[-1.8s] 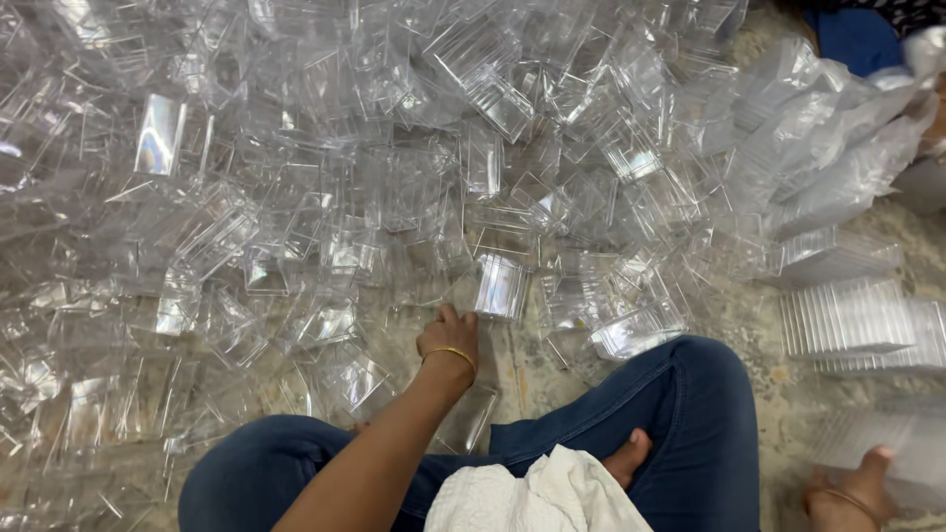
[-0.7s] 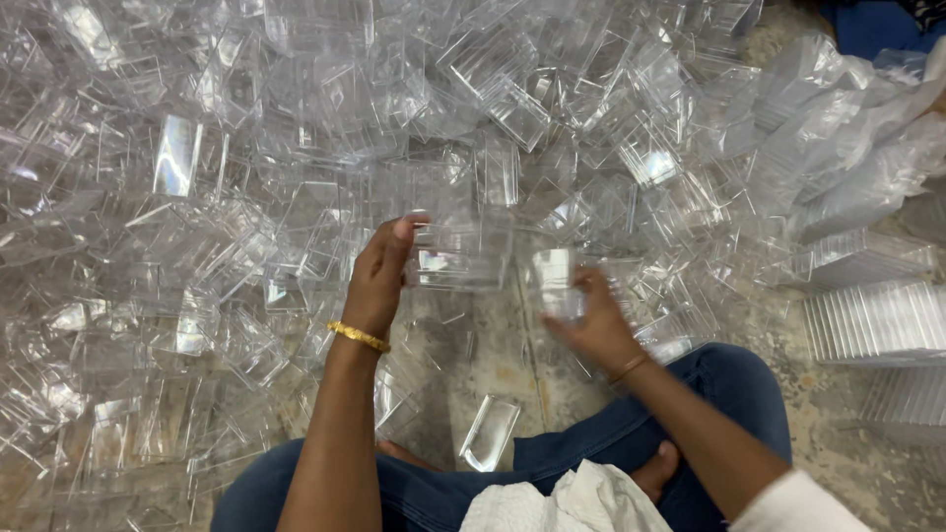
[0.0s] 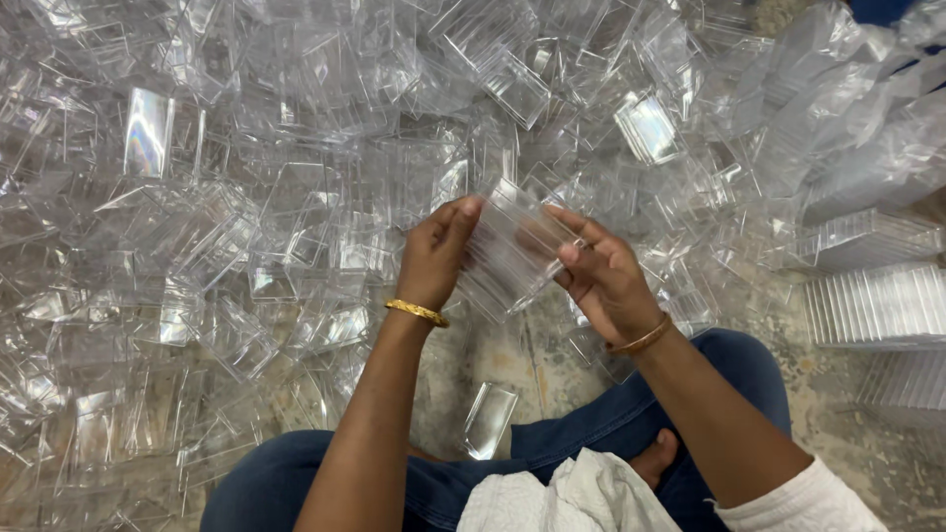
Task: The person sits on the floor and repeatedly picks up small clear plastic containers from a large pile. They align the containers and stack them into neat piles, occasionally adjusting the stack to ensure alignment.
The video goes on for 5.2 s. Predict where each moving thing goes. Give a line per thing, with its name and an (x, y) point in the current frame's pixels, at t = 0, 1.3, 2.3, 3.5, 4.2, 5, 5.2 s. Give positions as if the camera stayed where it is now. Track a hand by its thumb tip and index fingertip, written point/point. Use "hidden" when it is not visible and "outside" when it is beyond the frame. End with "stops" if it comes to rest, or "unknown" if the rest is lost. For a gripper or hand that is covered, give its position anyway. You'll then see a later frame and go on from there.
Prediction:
stack of clear plastic containers: (506, 259) (506, 294) (496, 286) (498, 299) (486, 296) (482, 271) (473, 247)
left hand: (470, 207)/(478, 205) (495, 245)/(482, 207) (465, 219)/(453, 193) (478, 229)/(462, 195) (460, 225)/(469, 206) (440, 211)/(444, 179) (415, 199)/(418, 166)
right hand: (568, 247)/(546, 211) (590, 203)/(574, 220) (547, 210)/(538, 233) (497, 217)/(510, 184) (530, 201)/(570, 154) (564, 227)/(544, 194) (488, 310)/(515, 243)

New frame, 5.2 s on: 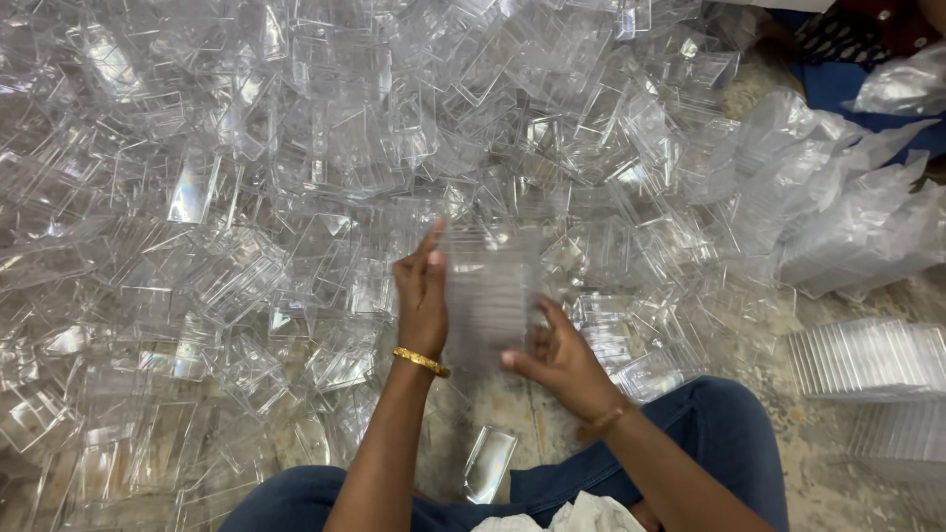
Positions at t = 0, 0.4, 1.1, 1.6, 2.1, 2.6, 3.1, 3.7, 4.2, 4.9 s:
stack of clear plastic containers: (488, 296) (490, 268) (521, 319) (515, 344) (448, 359) (489, 306) (458, 310) (486, 328) (500, 340) (618, 387)
left hand: (436, 251)/(438, 221) (443, 260)/(437, 242) (496, 291)/(495, 268) (507, 324)/(509, 305) (453, 313)/(448, 302) (466, 270)/(458, 219) (434, 259)/(436, 228) (463, 277)/(471, 246) (475, 289)/(487, 254) (556, 316)/(563, 295)
right hand: (502, 355)/(526, 292) (491, 360)/(490, 299) (555, 300)/(581, 245) (579, 330)/(607, 275) (566, 429)/(594, 381) (522, 277)/(523, 236) (534, 298)/(524, 298) (575, 299)/(553, 285) (592, 320)/(561, 309) (629, 424)/(647, 363)

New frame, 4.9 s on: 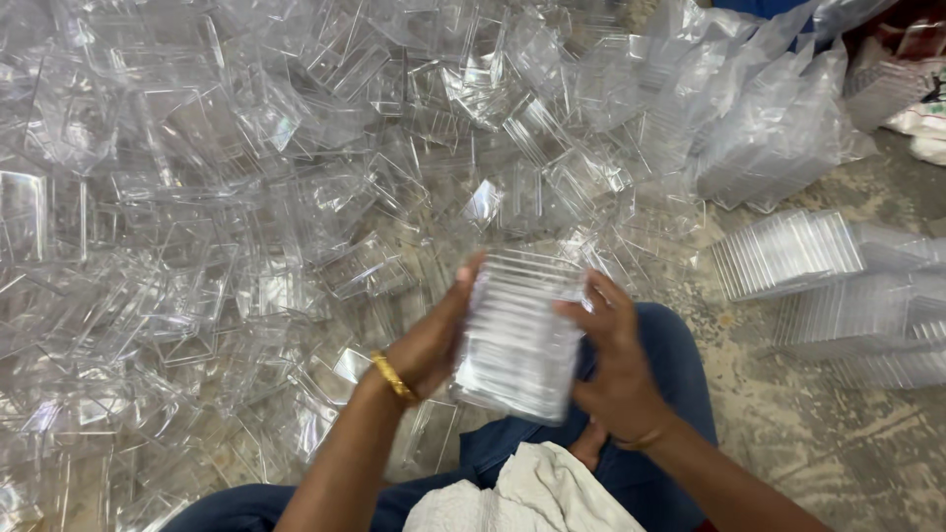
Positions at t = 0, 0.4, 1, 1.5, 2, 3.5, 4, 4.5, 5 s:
stack of clear plastic containers: (520, 337) (797, 362) (796, 305) stops
stack of clear plastic containers: hidden hidden hidden hidden hidden hidden (326, 225) (305, 215) (339, 227)
clear plastic container: (429, 436) (429, 436) hidden hidden (464, 400) (409, 434) (420, 440) stops
left hand: (467, 275)/(482, 250) (476, 361)/(480, 343) (461, 381)/(468, 381) (440, 413)/(436, 371) (430, 386)/(426, 379) (357, 385)/(318, 320) (357, 281)/(344, 230) (248, 254)/(259, 222) (369, 271)/(321, 209)
right hand: (562, 365)/(563, 303) (786, 366)/(806, 364) (655, 319)/(657, 299) (484, 407)/(475, 371) (482, 400)/(484, 364) (433, 431)/(421, 397) (463, 371)/(454, 358) (519, 313)/(498, 284) (507, 210)/(504, 206)

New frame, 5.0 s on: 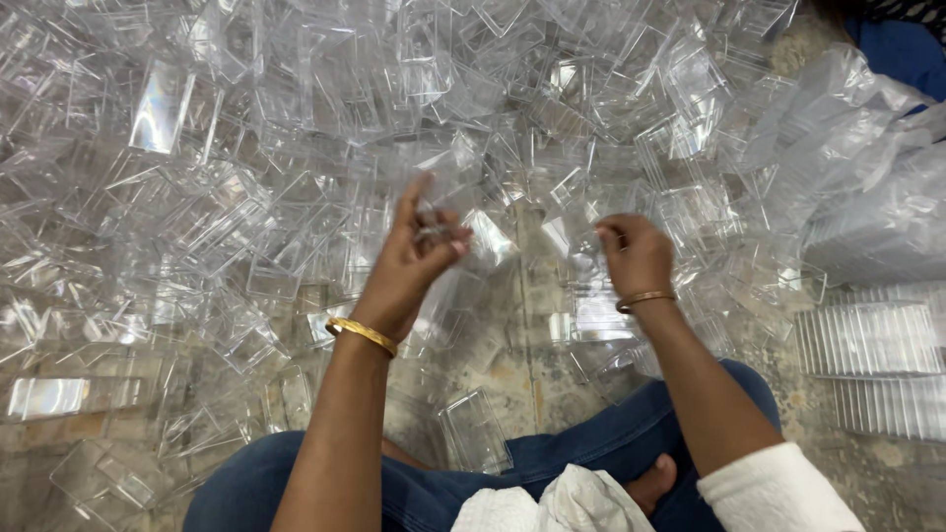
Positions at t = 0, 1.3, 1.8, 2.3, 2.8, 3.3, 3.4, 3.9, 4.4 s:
stack of clear plastic containers: (440, 199) (508, 270) (518, 268) (510, 294) (503, 307) (398, 218) (411, 230) (504, 285) (497, 270)
left hand: (461, 252)/(425, 177) (516, 316)/(494, 221) (481, 248)/(487, 225) (473, 250)/(489, 233) (502, 264)/(504, 253) (383, 205)/(359, 188) (412, 208)/(385, 188) (503, 261)/(480, 235) (477, 242)/(467, 223)
right hand: (597, 225)/(594, 221) (580, 267)/(570, 255) (558, 304)/(578, 250) (558, 311)/(558, 263) (536, 319)/(532, 283) (461, 292)/(445, 288) (511, 257)/(505, 244) (518, 299)/(516, 273) (623, 235)/(640, 242)

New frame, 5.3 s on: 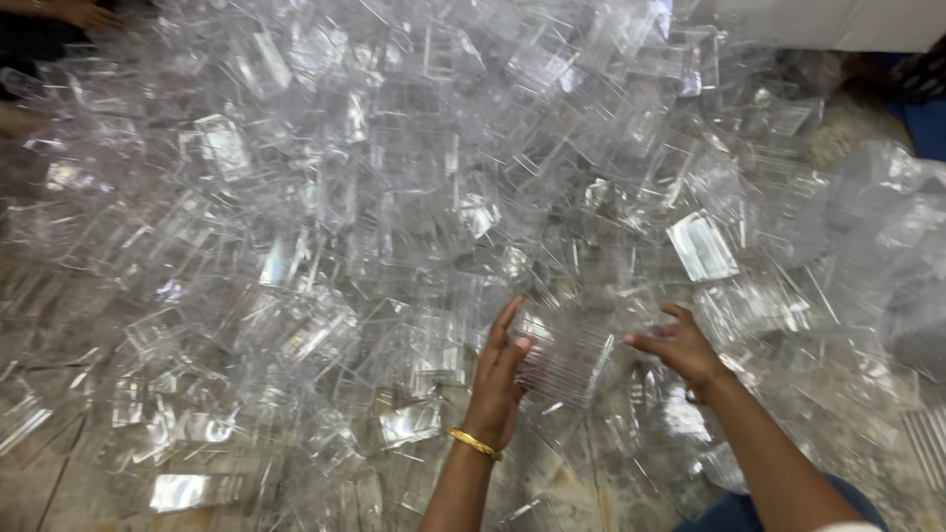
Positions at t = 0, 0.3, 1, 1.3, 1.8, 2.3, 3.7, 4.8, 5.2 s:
stack of clear plastic containers: (562, 359) (565, 357) (595, 394) (596, 397) (596, 407) (597, 419) (548, 406) (519, 420) (545, 466)
left hand: (529, 340)/(518, 299) (532, 339)/(525, 302) (564, 383)/(570, 337) (565, 381)/(575, 337) (564, 385)/(575, 341) (600, 408)/(574, 341) (544, 363)/(520, 340) (520, 369)/(509, 352) (569, 415)/(564, 362)
right hand: (622, 335)/(659, 304) (704, 329)/(692, 329) (660, 382)/(654, 341) (655, 395)/(648, 353) (643, 425)/(656, 372) (609, 454)/(642, 373) (614, 468)/(598, 429) (605, 424)/(600, 416) (609, 393)/(583, 383)

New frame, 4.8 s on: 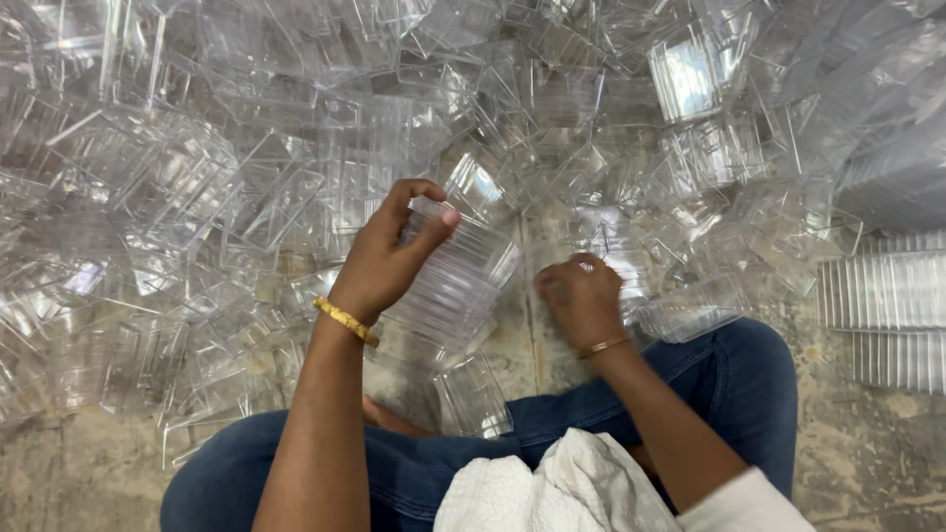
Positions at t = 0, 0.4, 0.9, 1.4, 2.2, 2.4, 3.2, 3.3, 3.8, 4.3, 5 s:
stack of clear plastic containers: (455, 278) (482, 322) (443, 234) (491, 213) (390, 159) (415, 187) (509, 294) (523, 275) (522, 253) (519, 304) (513, 305)
left hand: (457, 221)/(445, 203) (510, 272)/(507, 215) (412, 177)/(399, 150) (454, 193)/(414, 167) (348, 145)/(277, 80) (346, 146)/(345, 106) (501, 216)/(507, 183) (490, 206)/(497, 169) (530, 249)/(485, 181) (532, 267)/(526, 208) (520, 283)/(507, 214)
right hand: (545, 279)/(541, 272) (555, 247)/(527, 237) (479, 304)/(494, 279) (543, 313)/(550, 268) (414, 364)/(419, 336) (474, 323)/(475, 311) (578, 283)/(595, 230) (535, 333)/(552, 257) (553, 324)/(576, 263) (582, 318)/(596, 280) (603, 301)/(617, 287)

